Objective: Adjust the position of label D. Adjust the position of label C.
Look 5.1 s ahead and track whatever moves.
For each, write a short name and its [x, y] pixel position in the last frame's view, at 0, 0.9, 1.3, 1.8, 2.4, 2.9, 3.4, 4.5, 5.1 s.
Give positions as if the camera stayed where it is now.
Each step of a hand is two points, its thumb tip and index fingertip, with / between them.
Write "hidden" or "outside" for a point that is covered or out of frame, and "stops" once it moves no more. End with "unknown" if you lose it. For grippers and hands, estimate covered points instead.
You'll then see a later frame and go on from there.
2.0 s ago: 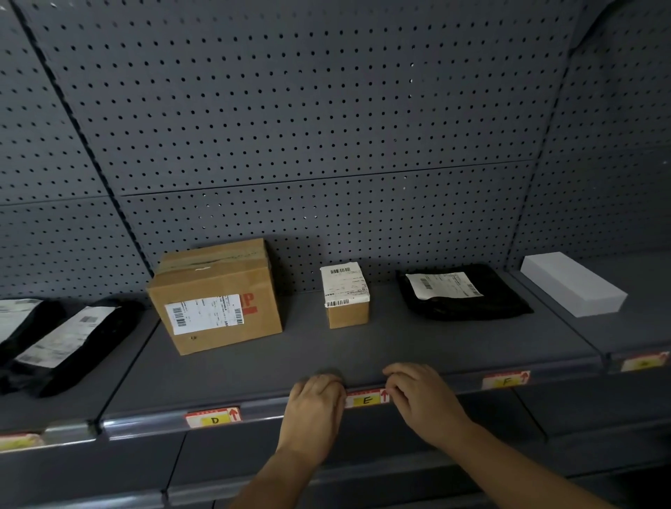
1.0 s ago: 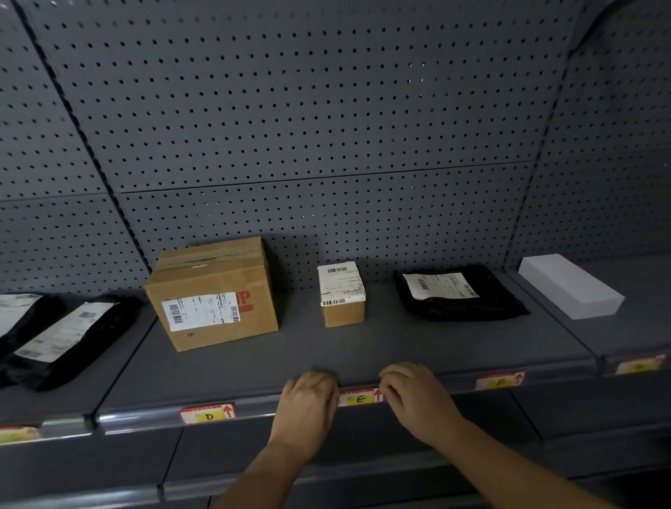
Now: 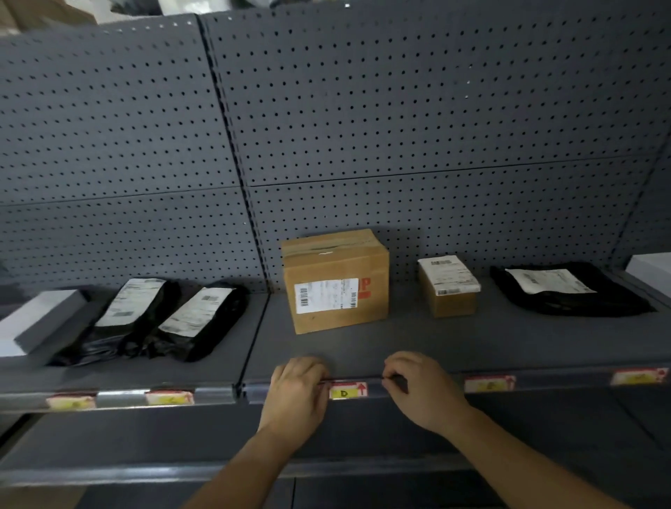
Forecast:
left hand: [323, 390]/[327, 381] [321, 388]/[323, 390] [316, 391]/[318, 392] [319, 390]/[320, 392] [320, 388]/[322, 392] [320, 394]/[321, 395] [262, 389]/[264, 382] [141, 395]/[146, 397] [133, 393]/[137, 398]
right hand: [385, 379]/[384, 377] [358, 379]/[355, 377] [352, 383]/[349, 380] [357, 379]/[353, 377] [356, 380]/[354, 381] [356, 383]/[354, 380] [293, 383]/[295, 380] [186, 394]/[181, 400] [176, 390]/[175, 396]

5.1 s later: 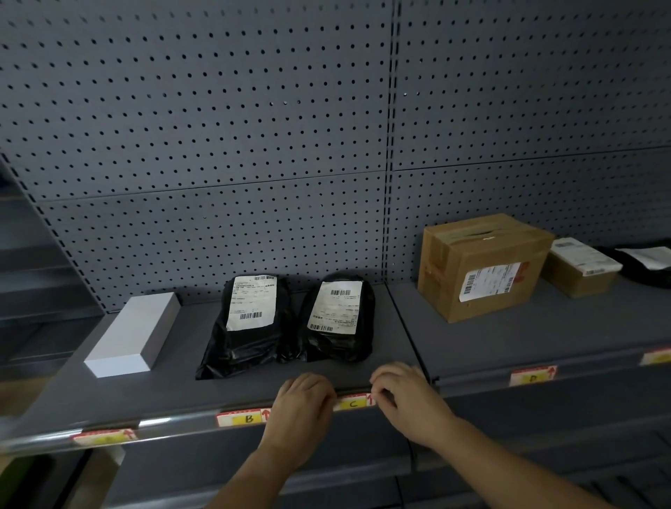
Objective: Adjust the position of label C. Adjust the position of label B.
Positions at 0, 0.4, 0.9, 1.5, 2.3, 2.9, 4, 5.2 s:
left hand: [331, 399]/[333, 404] [331, 400]/[332, 404] [331, 402]/[331, 404] [330, 403]/[331, 404] [226, 423]/[228, 406] [217, 424]/[225, 410] [214, 420]/[219, 422] [217, 424]/[218, 426]
right hand: [376, 390]/[373, 397] [376, 388]/[373, 396] [376, 387]/[372, 395] [375, 387]/[370, 393] [270, 404]/[272, 398] [261, 413]/[260, 411] [257, 405]/[255, 411] [258, 405]/[258, 414]

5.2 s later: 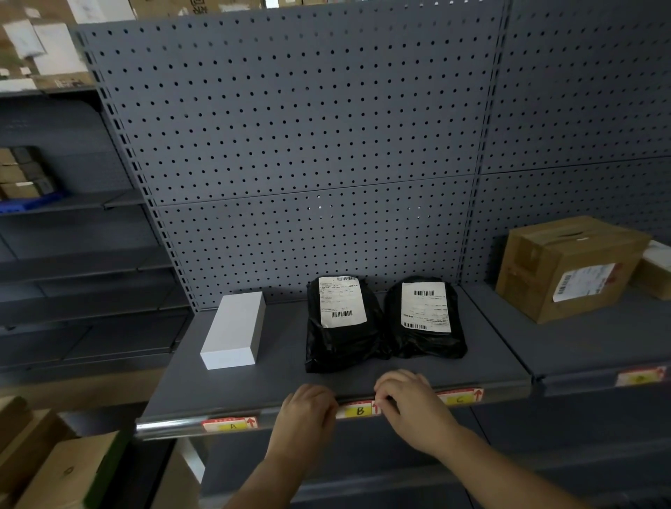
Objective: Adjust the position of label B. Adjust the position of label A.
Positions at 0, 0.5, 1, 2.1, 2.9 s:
red and yellow label B: [358, 409] [357, 410] [354, 411] [336, 412] [336, 412]
left hand: [333, 414]/[336, 416] [332, 413]/[335, 414] [318, 417]/[321, 413] [203, 419]/[205, 423] [197, 423]/[195, 431]
right hand: [377, 397]/[376, 406] [377, 396]/[375, 402] [345, 408]/[348, 402] [241, 415]/[240, 424] [232, 415]/[231, 424]

